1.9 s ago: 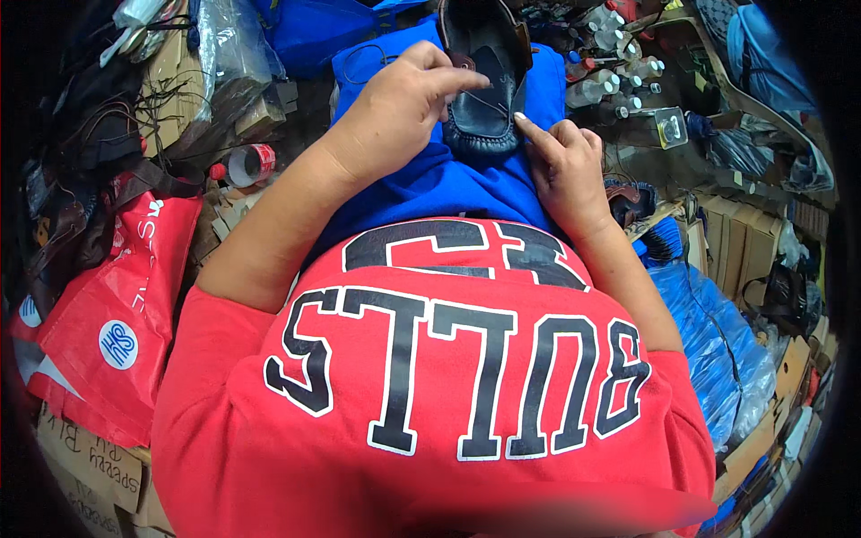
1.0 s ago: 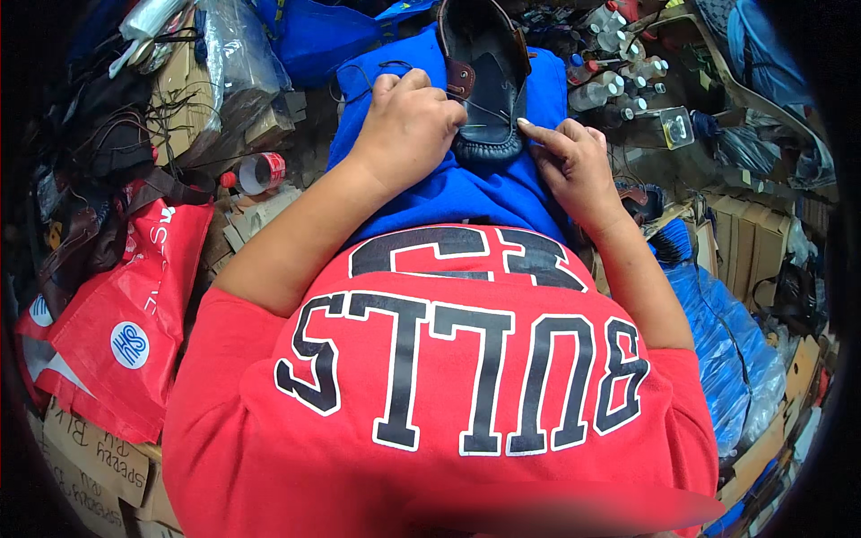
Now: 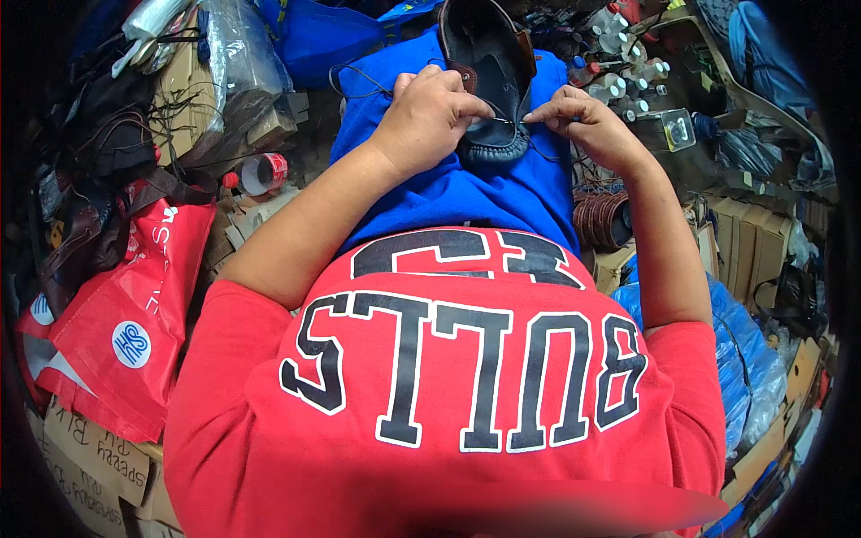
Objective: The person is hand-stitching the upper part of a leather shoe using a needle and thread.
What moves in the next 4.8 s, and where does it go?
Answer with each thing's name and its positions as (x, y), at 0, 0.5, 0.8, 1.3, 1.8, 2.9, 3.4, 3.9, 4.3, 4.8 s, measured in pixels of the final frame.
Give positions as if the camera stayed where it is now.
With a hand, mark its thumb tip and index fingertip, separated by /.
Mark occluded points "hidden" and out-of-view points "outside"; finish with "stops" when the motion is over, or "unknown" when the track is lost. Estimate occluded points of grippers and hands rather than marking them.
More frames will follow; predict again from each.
black stitching thread: (506, 120) (513, 122) (505, 123) (512, 131) (512, 123) (495, 122) (510, 127) (419, 106) (513, 103) (522, 124)
metal sewing needle: (519, 121) (518, 120) (521, 120) (515, 128) (538, 120) hidden hidden hidden (523, 105) (520, 120)
left hand: (468, 118)/(486, 117) (492, 115)/(503, 114) (478, 129)/(485, 113) (499, 127)/(496, 117) (477, 119)/(477, 115) (373, 138)/(384, 132) (476, 148)/(480, 166) (47, 142)/(48, 143) (511, 107)/(511, 72) (507, 119)/(508, 104)
right hand: (559, 131)/(528, 120) (550, 132)/(522, 119) (538, 134)/(524, 114) (518, 127)/(523, 124) (543, 136)/(547, 132) (603, 132)/(601, 128) (567, 115)/(553, 127) (679, 221)/(681, 215) (547, 109)/(538, 101) (535, 128)/(527, 119)

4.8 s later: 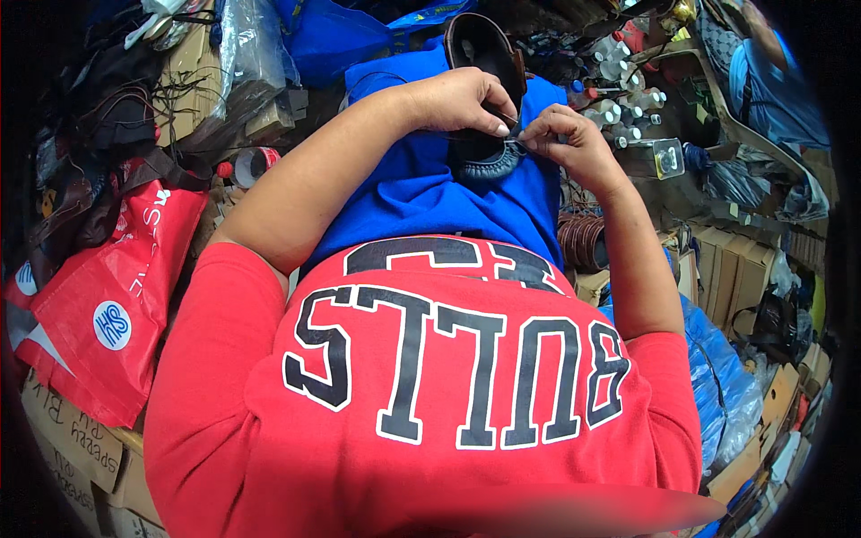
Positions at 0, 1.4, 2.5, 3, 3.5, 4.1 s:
black stitching thread: (519, 143) (471, 136) (453, 120) (395, 85) stops
left hand: (504, 136)/(507, 122) (413, 157)/(405, 145) (315, 38)/(310, 75) (468, 164)/(464, 130) (471, 177)/(477, 151) (520, 130)/(517, 106)
right hand: (530, 147)/(523, 138) (537, 150)/(539, 154) (601, 192)/(613, 207) (564, 108)/(569, 71) (522, 109)/(548, 73) (533, 172)/(556, 179)

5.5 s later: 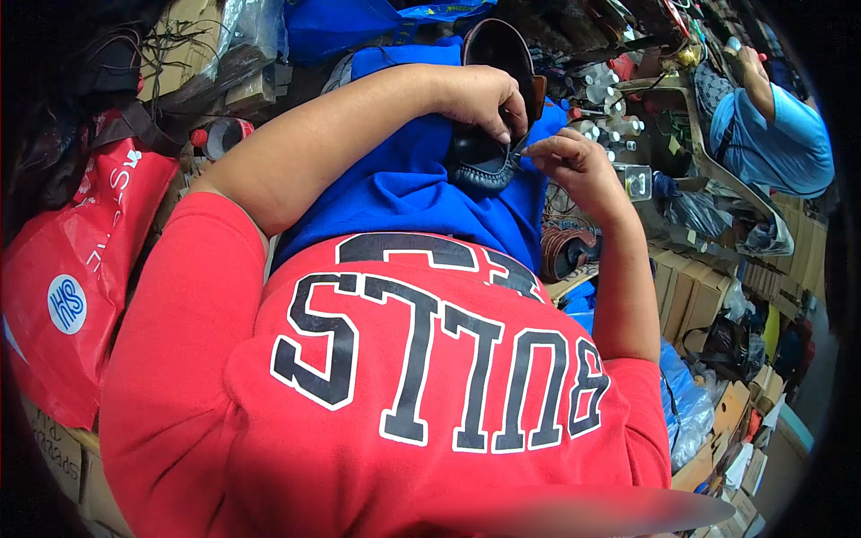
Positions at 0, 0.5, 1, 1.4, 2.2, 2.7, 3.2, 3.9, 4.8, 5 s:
black stitching thread: (518, 159) (517, 158) (483, 132) (481, 139) (499, 150) stops
metal sewing needle: (519, 153) (518, 153) (507, 150) (497, 150) (504, 150) stops
left hand: (499, 144)/(514, 138) (495, 146)/(517, 138) (468, 89)/(497, 80) (455, 141)/(465, 138) (468, 136)/(483, 138) (475, 141)/(483, 142) (475, 142)/(485, 140) (466, 136)/(483, 138) (485, 148)/(483, 135) (483, 151)/(482, 136)
right hand: (539, 164)/(531, 152) (533, 170)/(525, 156) (523, 171)/(516, 154) (516, 185)/(506, 156) (533, 166)/(514, 152) (534, 173)/(511, 151) (530, 173)/(510, 152) (520, 165)/(511, 146) (509, 163)/(505, 142) (504, 160)/(503, 144)

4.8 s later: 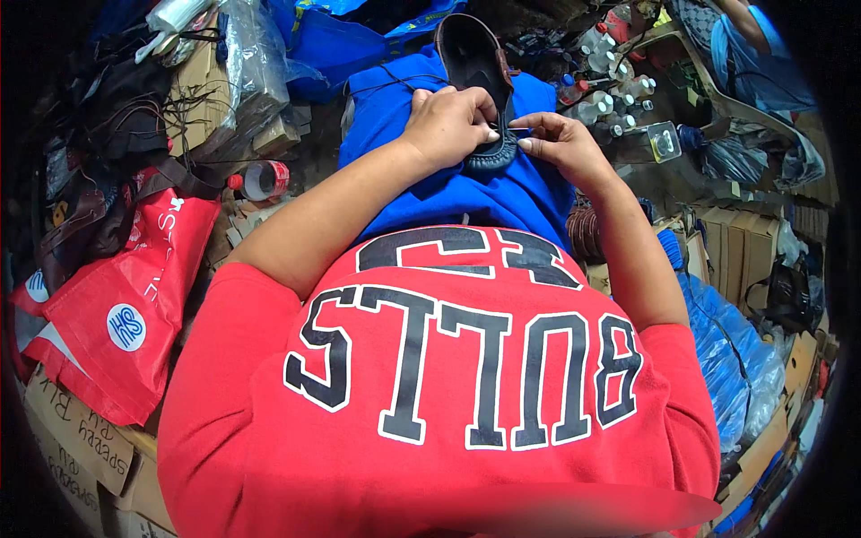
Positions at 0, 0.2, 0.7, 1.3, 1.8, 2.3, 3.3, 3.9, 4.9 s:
black stitching thread: (509, 134) (508, 136) (505, 132) (527, 147) (531, 143) (504, 132) (513, 125) (516, 140) (510, 113)
metal sewing needle: (517, 129) (514, 132) (521, 132) (535, 129) (535, 129) (507, 134) (547, 112) (520, 140) (512, 111)
left hand: (493, 137)/(488, 125) (492, 139)/(488, 126) (470, 129)/(473, 123) (484, 132)/(486, 129) (469, 137)/(479, 135) (462, 139)/(469, 137) (456, 104)/(454, 102) (502, 145)/(502, 132) (497, 115)/(497, 113)
right hand: (519, 145)/(511, 127) (513, 143)/(509, 129) (532, 137)/(536, 137) (547, 171)/(550, 168) (560, 106)/(562, 97) (532, 137)/(527, 137) (560, 121)/(556, 119) (531, 143)/(529, 141) (530, 130)/(526, 117)

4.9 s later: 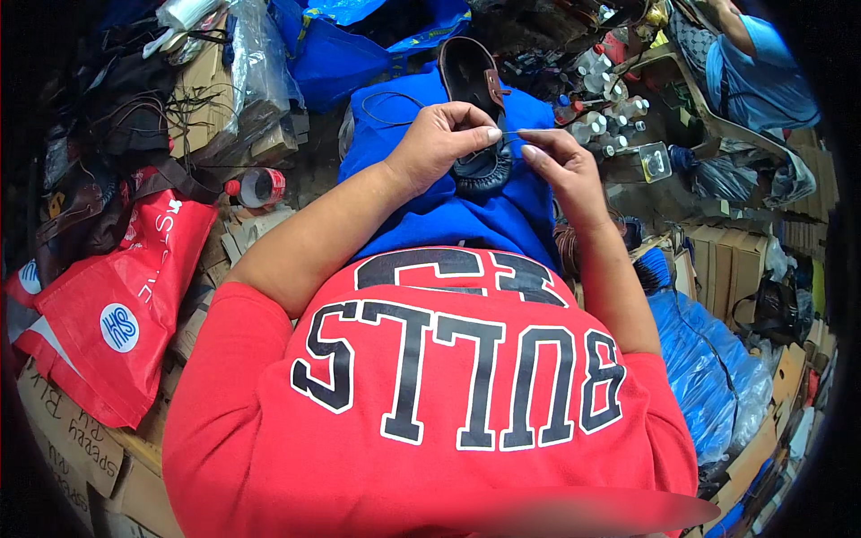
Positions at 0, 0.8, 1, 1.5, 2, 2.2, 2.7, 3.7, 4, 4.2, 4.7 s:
black stitching thread: (511, 134) (468, 144) (466, 145) (481, 147) (520, 150) (517, 151) (512, 159) (497, 152) (496, 160) (476, 163) (496, 166)
metal sewing needle: (513, 132) hidden hidden hidden (515, 146) (513, 149) (507, 156) hidden hidden hidden hidden
left hand: (498, 136)/(499, 134) (376, 157)/(362, 153) (250, 150)/(238, 153) (427, 146)/(435, 108) (496, 151)/(495, 128) (499, 152)/(497, 137) (489, 156)/(507, 146) (485, 151)/(498, 135) (444, 189)/(452, 150) (373, 175)/(369, 165) (378, 48)/(377, 93)
right hand: (529, 151)/(525, 138) (578, 175)/(575, 170) (662, 191)/(663, 187) (606, 185)/(592, 170) (535, 142)/(530, 137) (530, 158)/(522, 149) (529, 170)/(517, 159) (515, 162)/(509, 159) (541, 172)/(540, 177) (702, 195)/(689, 163) (553, 184)/(561, 193)

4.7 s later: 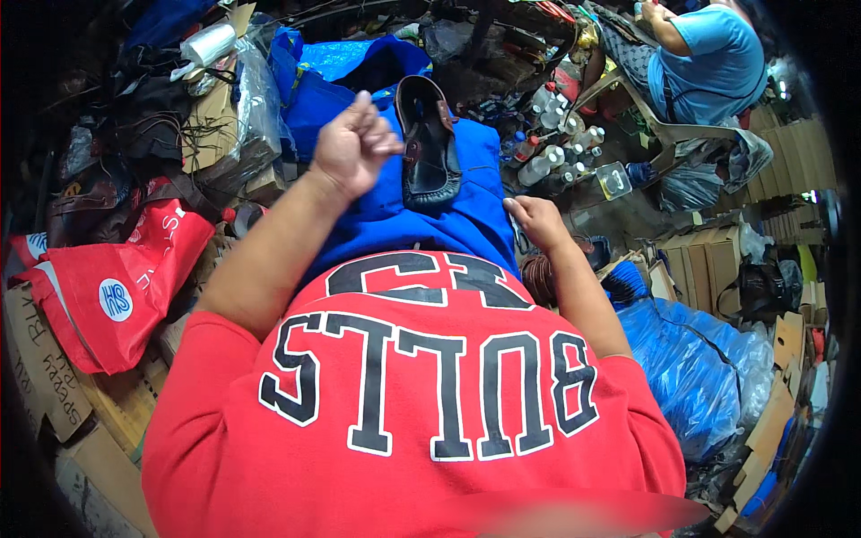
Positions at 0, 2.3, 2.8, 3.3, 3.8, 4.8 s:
dark leather shoe: (428, 140) (475, 167) stops
black stitching thread: (451, 182) (498, 239) (504, 217) (488, 209) (493, 208) (495, 210)
metal sewing needle: hidden hidden (519, 207) (492, 205) stops
left hand: (353, 89)/(351, 123) (496, 200)/(507, 180) (491, 192)/(506, 176) (485, 191)/(495, 186) (484, 189)/(495, 188) (476, 197)/(494, 191)
right hand: (510, 203)/(519, 212) (500, 236)/(518, 242) (538, 232)/(530, 213) (515, 218)/(505, 208) (517, 218)/(504, 204) (511, 212)/(501, 203)

